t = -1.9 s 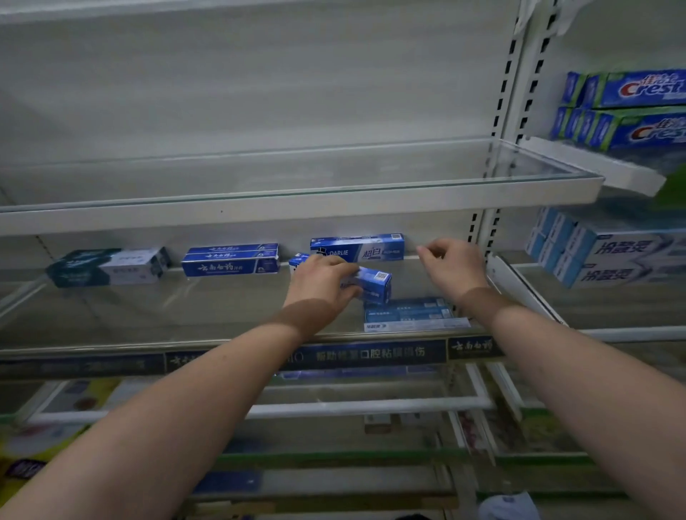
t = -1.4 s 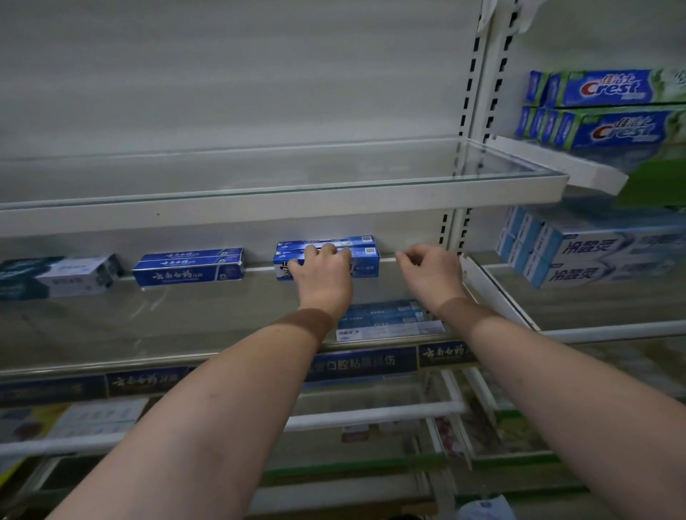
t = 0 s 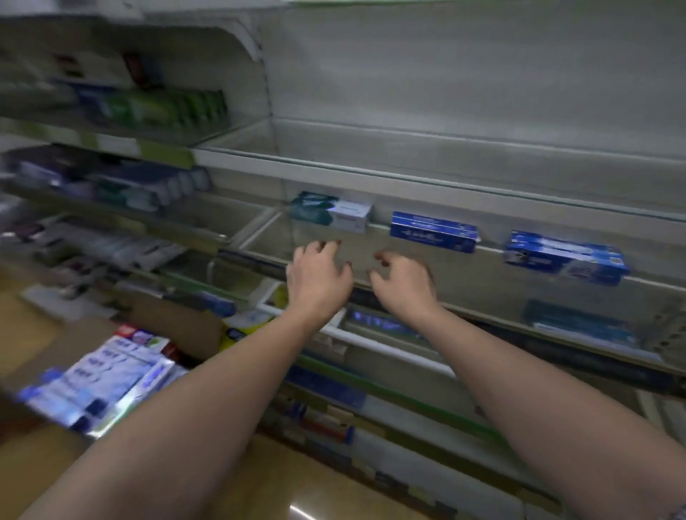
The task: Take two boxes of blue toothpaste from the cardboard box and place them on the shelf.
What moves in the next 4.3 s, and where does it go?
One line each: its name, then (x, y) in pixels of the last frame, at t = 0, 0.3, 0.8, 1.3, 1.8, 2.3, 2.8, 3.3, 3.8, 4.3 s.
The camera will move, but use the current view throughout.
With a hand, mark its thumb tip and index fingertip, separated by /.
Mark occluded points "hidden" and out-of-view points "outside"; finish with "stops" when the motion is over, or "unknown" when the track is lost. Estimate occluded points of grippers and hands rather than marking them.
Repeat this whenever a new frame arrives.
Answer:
blue Darlie toothpaste box: (50, 406) (50, 406) (50, 406) (50, 406) (50, 406) (52, 408) (63, 403) (68, 375) (58, 334) (130, 295)
blue Darlie toothpaste box: (73, 392) (73, 392) (73, 392) (73, 392) (73, 392) (81, 393) (102, 373) (107, 350) (110, 326) (182, 300)
left hand: (346, 263)/(335, 244) (200, 298)/(194, 282) (66, 367)/(51, 360) (80, 364)/(64, 366) (56, 389)/(46, 391) (59, 396)/(47, 402) (75, 393)/(50, 399) (68, 363)/(52, 367) (52, 328)/(48, 332) (121, 296)/(110, 289)
right hand: (369, 267)/(374, 255) (225, 296)/(234, 282) (102, 344)/(115, 333) (93, 351)/(104, 344) (76, 379)/(90, 372) (57, 388)/(84, 379) (86, 369)/(100, 363) (94, 340)/(108, 342) (93, 314)/(96, 317) (157, 305)/(175, 290)

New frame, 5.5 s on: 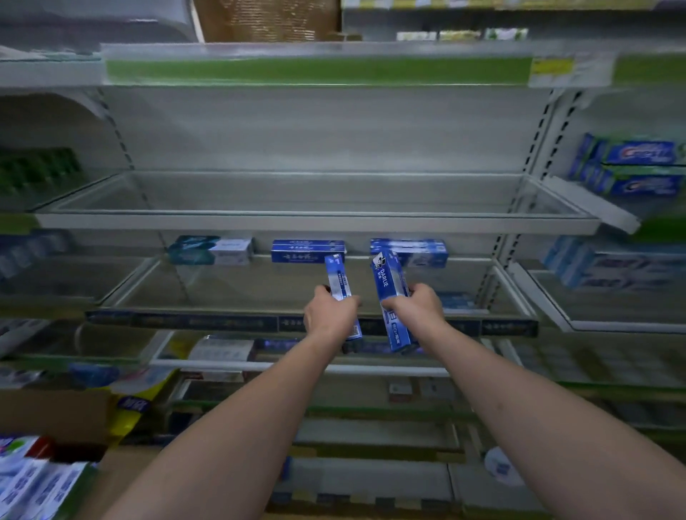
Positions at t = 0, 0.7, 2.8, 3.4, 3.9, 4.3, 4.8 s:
blue Darlie toothpaste box: (342, 294) (353, 270) (402, 235) (409, 239) (409, 240) (410, 240) (408, 246)
blue Darlie toothpaste box: (392, 300) (407, 252) (410, 228) (410, 228) (410, 228) (410, 228) hidden
left hand: (357, 295)/(339, 295) (365, 260)/(342, 263) (408, 246)/(403, 248) (414, 242)/(372, 239) (414, 243)/(369, 237) (414, 243)/(372, 239) (403, 253)/(358, 239)
right hand: (384, 302)/(397, 293) (409, 263)/(416, 243) (471, 246)/(474, 239) (465, 251)/(469, 245) (464, 252)/(468, 246) (463, 253)/(467, 248) (440, 262)/(441, 256)

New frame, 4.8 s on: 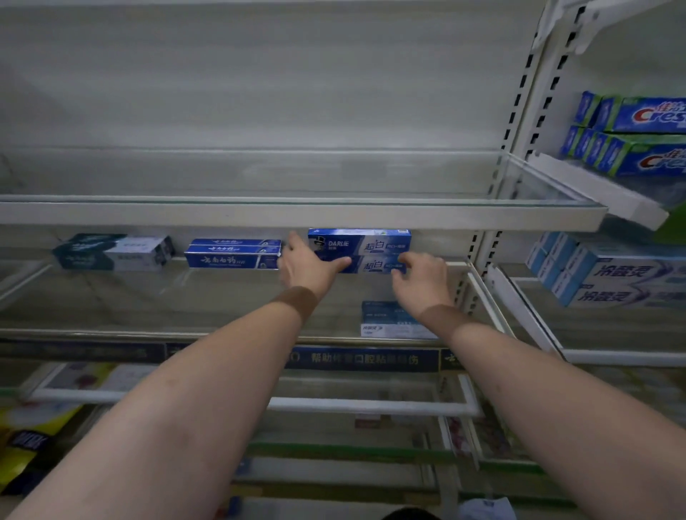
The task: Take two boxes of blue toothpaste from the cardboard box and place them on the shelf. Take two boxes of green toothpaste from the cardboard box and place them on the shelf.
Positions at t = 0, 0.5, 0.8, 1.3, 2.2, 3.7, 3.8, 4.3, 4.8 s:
left hand: (349, 256)/(294, 237) (228, 287)/(180, 263) (64, 344)/(12, 317) outside outside outside outside outside outside
right hand: (396, 268)/(399, 260) (252, 289)/(254, 271) (99, 334)/(106, 305) outside outside outside outside outside outside

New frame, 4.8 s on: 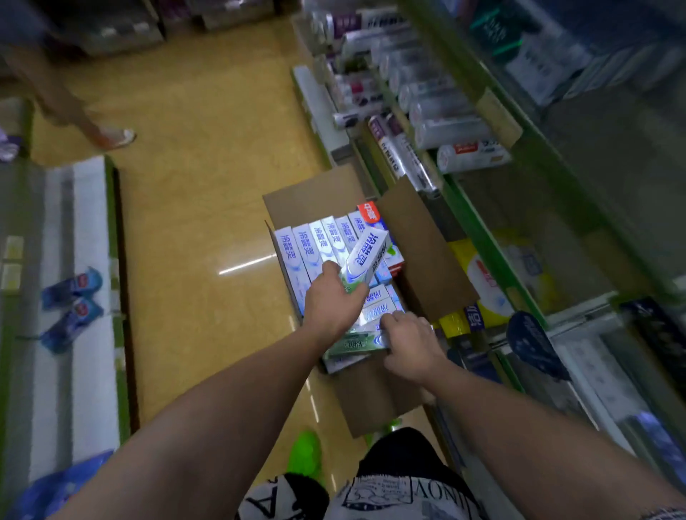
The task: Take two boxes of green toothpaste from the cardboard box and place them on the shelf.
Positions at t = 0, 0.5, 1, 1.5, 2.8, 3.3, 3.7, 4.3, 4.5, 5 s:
green and white toothpaste box: (357, 268) (349, 243) (644, 336) hidden hidden hidden hidden hidden hidden hidden
green and white toothpaste box: (375, 339) (418, 288) outside hidden hidden hidden hidden hidden hidden hidden
left hand: (363, 279)/(343, 277) (369, 252)/(335, 252) outside/(554, 293) unknown
right hand: (391, 351)/(387, 330) (411, 304)/(436, 299) outside unknown

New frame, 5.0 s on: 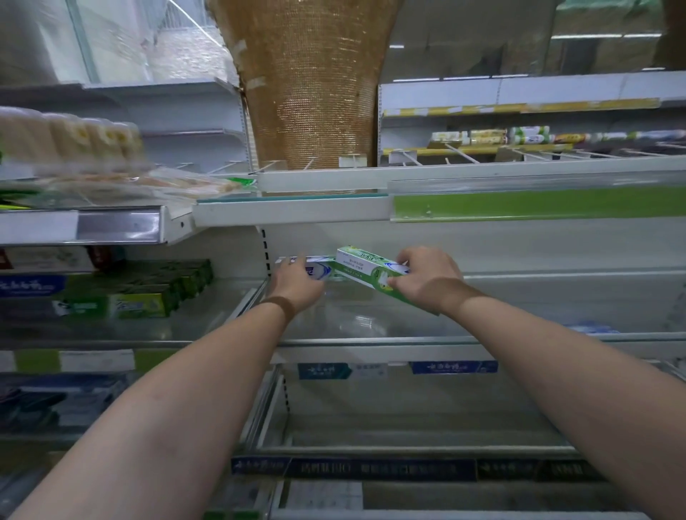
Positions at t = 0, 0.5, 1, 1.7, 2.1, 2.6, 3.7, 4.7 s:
green and white toothpaste box: (384, 276) (381, 308) (341, 312) (325, 295) (318, 281) (317, 274) (315, 273) (292, 279)
left hand: (324, 277)/(303, 253) (301, 283)/(291, 271) (288, 289)/(270, 270) (253, 293)/(249, 270) (251, 284)/(250, 271) (254, 281)/(252, 264) (248, 286)/(249, 276) outside
right hand: (391, 277)/(399, 273) (358, 280)/(379, 287) (347, 324)/(335, 286) (321, 295)/(331, 274) (316, 284)/(331, 269) (315, 277)/(330, 263) (314, 277)/(328, 264) outside

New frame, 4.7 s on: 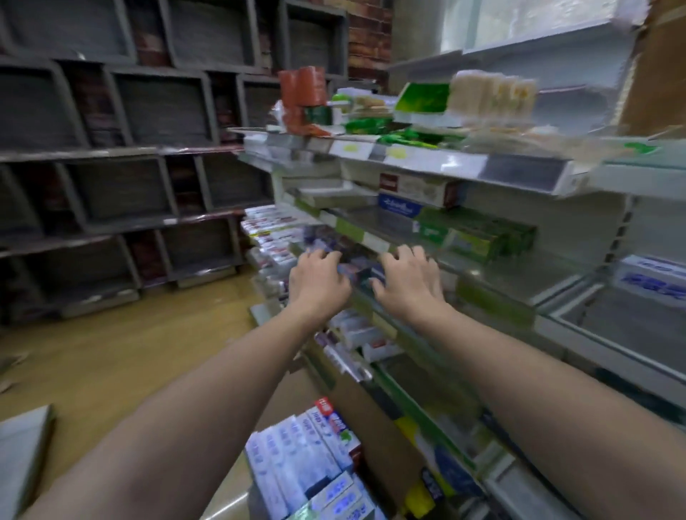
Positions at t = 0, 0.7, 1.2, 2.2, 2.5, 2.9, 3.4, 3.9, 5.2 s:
green and white toothpaste box: hidden outside outside outside outside (332, 519) (304, 420) (319, 314) (613, 301)
green and white toothpaste box: hidden outside outside outside outside outside (334, 422) (362, 307) outside
left hand: (342, 275)/(338, 258) (289, 448)/(287, 431) (318, 493)/(315, 473) (330, 504)/(324, 487) outside/(329, 501) (340, 510)/(330, 481) (315, 399)/(308, 399) (327, 295)/(322, 299) (654, 269)/(623, 277)
right hand: (371, 276)/(383, 265) (336, 440)/(337, 428) outside outside outside outside (342, 435)/(351, 427) (367, 311)/(378, 319) outside

